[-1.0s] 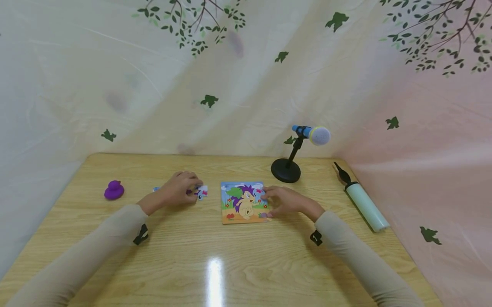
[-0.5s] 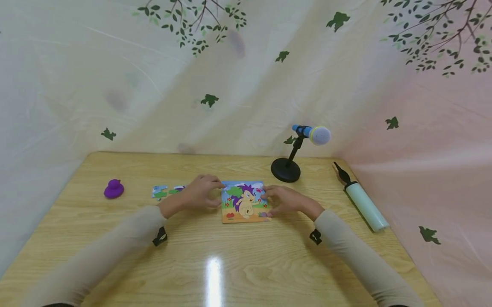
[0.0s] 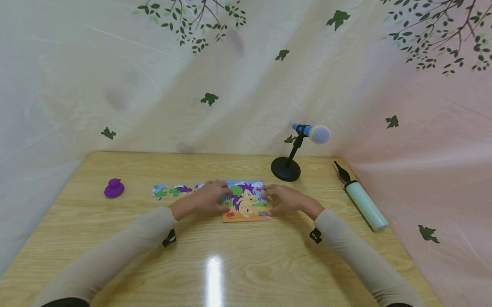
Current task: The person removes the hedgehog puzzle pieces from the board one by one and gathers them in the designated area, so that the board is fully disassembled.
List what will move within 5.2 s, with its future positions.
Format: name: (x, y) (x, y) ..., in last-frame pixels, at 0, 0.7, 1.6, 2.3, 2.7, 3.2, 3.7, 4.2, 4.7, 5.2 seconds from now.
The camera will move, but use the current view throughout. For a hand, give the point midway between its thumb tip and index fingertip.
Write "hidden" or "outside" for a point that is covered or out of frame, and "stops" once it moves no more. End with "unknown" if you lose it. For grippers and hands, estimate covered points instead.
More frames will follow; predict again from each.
puzzle piece with purple spines and grass: (233, 201) (232, 202) (232, 202) (232, 201) (232, 201) (232, 200) (207, 200) (178, 202) (163, 210) (160, 210)
left hand: (232, 202) (232, 203) (233, 203) (233, 202) (232, 202) (230, 200) (204, 200) (176, 203) (161, 209) (157, 212)

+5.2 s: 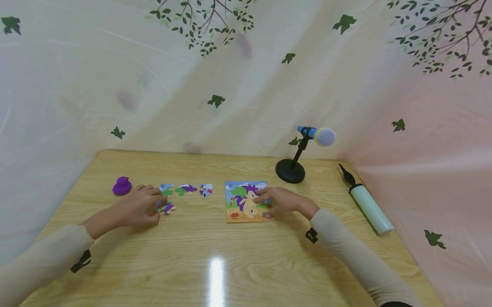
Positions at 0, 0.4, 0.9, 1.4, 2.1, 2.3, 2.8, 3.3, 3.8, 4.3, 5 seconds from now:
left hand: (164, 209) (165, 209) (164, 209) (165, 209) (197, 199) (215, 197) (246, 202) (248, 202) (250, 203) (251, 199) (251, 197)

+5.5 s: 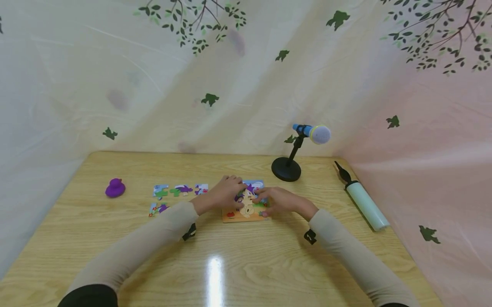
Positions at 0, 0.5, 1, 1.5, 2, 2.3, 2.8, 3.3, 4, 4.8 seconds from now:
puzzle piece with hedgehog face: (246, 197) (246, 197) (240, 199) (219, 201) (195, 204) (186, 206) (179, 208) stops
left hand: (247, 196) (244, 197) (238, 199) (220, 199) (197, 200) (186, 203) (179, 205) stops

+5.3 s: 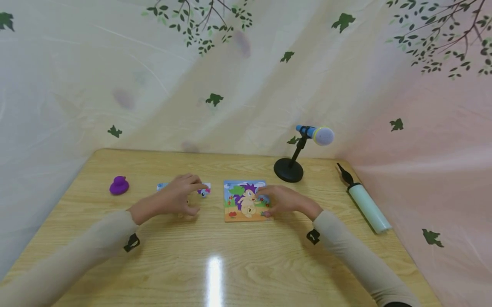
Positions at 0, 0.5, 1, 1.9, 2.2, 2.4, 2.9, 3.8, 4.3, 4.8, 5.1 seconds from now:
puzzle piece with hedgehog nose and sky: (262, 200) (262, 200) (262, 200) (262, 199) (262, 200) (262, 200) (261, 199) (262, 197) (261, 197) (257, 197) (250, 200)
left hand: (205, 199) (238, 202) (255, 203) (258, 202) (259, 201) (259, 202) (259, 201) (260, 200) (259, 198) (254, 199) (247, 202)

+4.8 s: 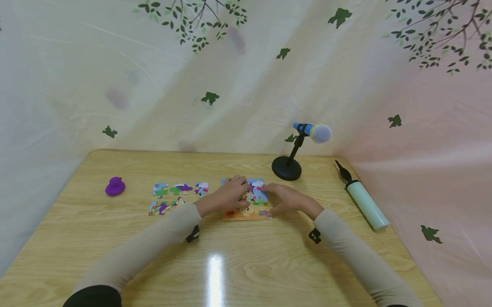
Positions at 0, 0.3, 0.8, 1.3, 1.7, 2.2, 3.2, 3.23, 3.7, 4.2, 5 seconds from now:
puzzle piece with hedgehog nose and sky: (254, 196) (248, 199) (229, 205) (212, 210) (201, 210) (200, 207) (201, 206) (200, 206) (200, 206) (205, 204) hidden
left hand: (251, 199) (245, 201) (228, 208) (210, 211) (199, 210) (199, 208) (199, 207) (199, 207) (200, 207) (214, 205) (233, 213)

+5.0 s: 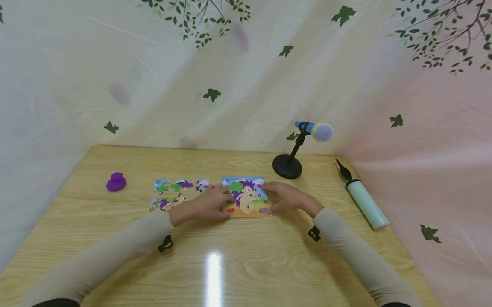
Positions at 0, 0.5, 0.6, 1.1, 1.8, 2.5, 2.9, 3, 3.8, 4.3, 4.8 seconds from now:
right hand: (265, 198) (264, 199) (265, 199) (254, 197) stops

